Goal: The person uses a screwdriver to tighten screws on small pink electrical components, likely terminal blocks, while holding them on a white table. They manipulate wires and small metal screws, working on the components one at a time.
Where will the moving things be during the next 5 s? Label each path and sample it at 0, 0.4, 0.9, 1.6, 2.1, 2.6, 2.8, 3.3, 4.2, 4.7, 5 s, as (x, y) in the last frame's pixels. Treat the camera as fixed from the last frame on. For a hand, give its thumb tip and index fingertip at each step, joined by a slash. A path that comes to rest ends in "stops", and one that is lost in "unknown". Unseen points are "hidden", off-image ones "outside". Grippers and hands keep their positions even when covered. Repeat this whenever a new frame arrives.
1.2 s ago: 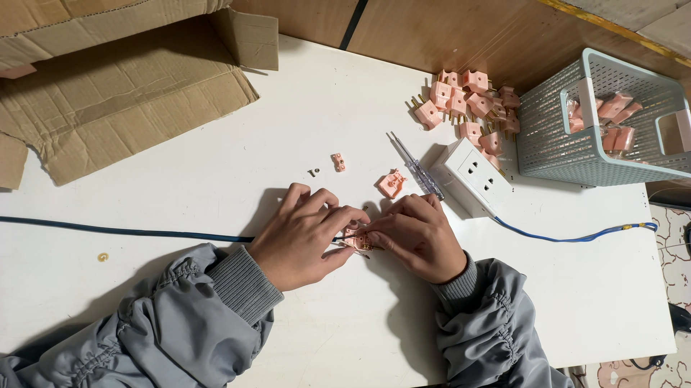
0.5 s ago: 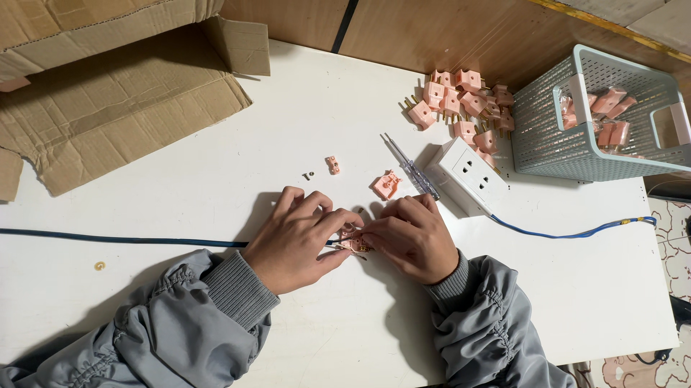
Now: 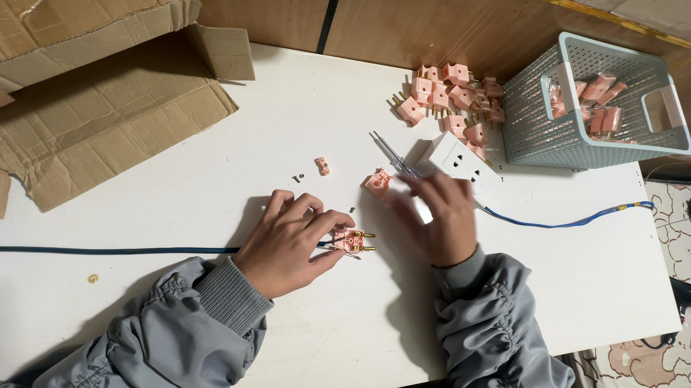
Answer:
clear-handled tester screwdriver: (402, 165) (406, 171) (440, 144) (409, 214) (402, 220) (399, 221) (395, 223) (386, 223) stops
right hand: (387, 203)/(400, 184) (412, 186)/(425, 178) (457, 153)/(464, 139) (441, 211)/(428, 183) (416, 224)/(424, 206) (411, 228)/(420, 208) (409, 238)/(420, 207) (409, 234)/(401, 214) (401, 241)/(403, 224) (405, 236)/(398, 214) (406, 238)/(397, 213)

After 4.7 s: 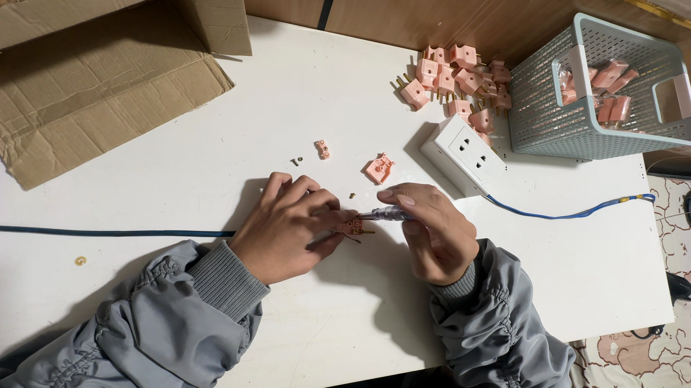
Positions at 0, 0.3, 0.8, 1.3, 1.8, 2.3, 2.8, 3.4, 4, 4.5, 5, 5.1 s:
left hand: (342, 234)/(348, 223) (343, 234)/(348, 221) (341, 235)/(349, 207) (341, 235)/(353, 202) stops
right hand: (407, 224)/(400, 202) (408, 226)/(399, 201) (400, 223)/(413, 209) (403, 221)/(408, 201) (401, 230)/(401, 207) (393, 223)/(402, 201) (410, 234)/(404, 203) (404, 227)/(403, 204) (410, 229)/(403, 199) (398, 217)/(406, 195) (392, 212)/(401, 198) (391, 213)/(403, 197)

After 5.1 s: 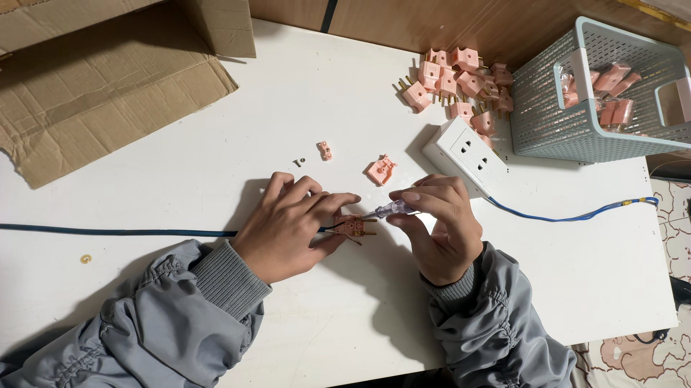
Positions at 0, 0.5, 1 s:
clear-handled tester screwdriver: (389, 210) (443, 163) (418, 173)
left hand: (343, 233)/(354, 200) (346, 237)/(358, 204) (349, 236)/(347, 233)
right hand: (392, 214)/(404, 198) (450, 171)/(473, 173) (407, 185)/(415, 170)

